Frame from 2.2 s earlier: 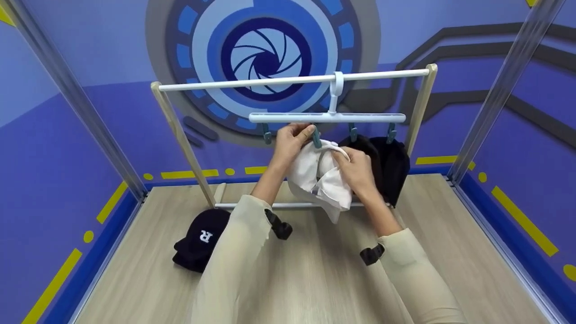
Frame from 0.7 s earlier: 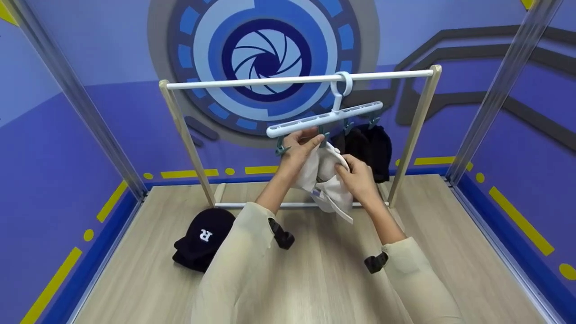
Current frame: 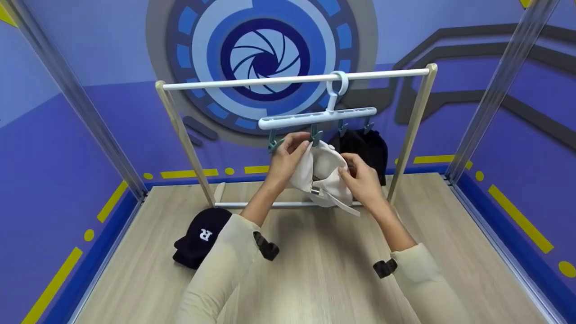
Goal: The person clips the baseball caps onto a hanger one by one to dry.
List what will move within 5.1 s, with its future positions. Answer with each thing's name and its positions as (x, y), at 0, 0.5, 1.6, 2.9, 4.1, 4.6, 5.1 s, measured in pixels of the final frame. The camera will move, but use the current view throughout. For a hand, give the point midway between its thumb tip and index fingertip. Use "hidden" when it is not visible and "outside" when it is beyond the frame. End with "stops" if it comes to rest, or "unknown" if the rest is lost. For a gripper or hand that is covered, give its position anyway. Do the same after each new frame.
navy baseball cap with white R: (201, 238) (201, 238) (201, 238) (201, 238) (201, 238) (201, 238) (211, 244)
left hand: (311, 142) (303, 155) (295, 209) (271, 249) (242, 258) (228, 260) (206, 255)
right hand: (342, 166) (346, 168) (325, 195) (292, 239) (252, 266) (240, 270) (230, 266)

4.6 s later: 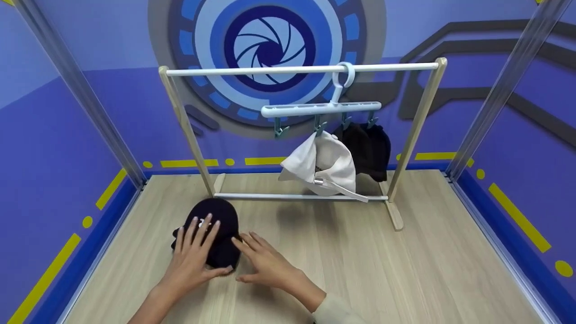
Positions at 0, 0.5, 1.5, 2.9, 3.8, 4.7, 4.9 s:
navy baseball cap with white R: (208, 234) (212, 234) (211, 232) (216, 235) (218, 233) stops
left hand: (227, 250) (206, 245) (196, 243) (199, 242) (203, 242) (207, 233) (209, 230)
right hand: (240, 261) (229, 256) (208, 254) (216, 244) (221, 241) (225, 234) (227, 231)

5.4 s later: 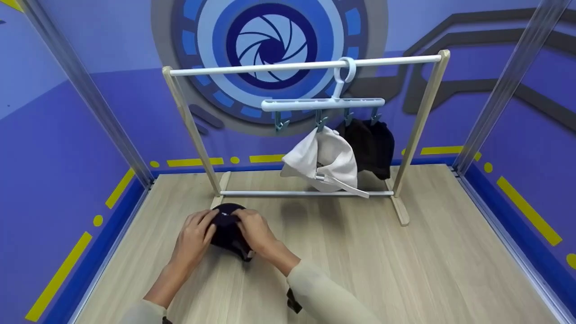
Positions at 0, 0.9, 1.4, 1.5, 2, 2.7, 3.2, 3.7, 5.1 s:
navy baseball cap with white R: (229, 230) (245, 225) (261, 223) (264, 221) (278, 213) (281, 207) (279, 201) (278, 190) (277, 178)
left hand: (221, 220) (238, 213) (250, 211) (253, 210) (278, 200) (275, 183) (274, 175) (277, 163) (293, 124)
right hand: (239, 220) (255, 212) (273, 206) (277, 204) (289, 197) (285, 190) (285, 183) (283, 173) (282, 153)

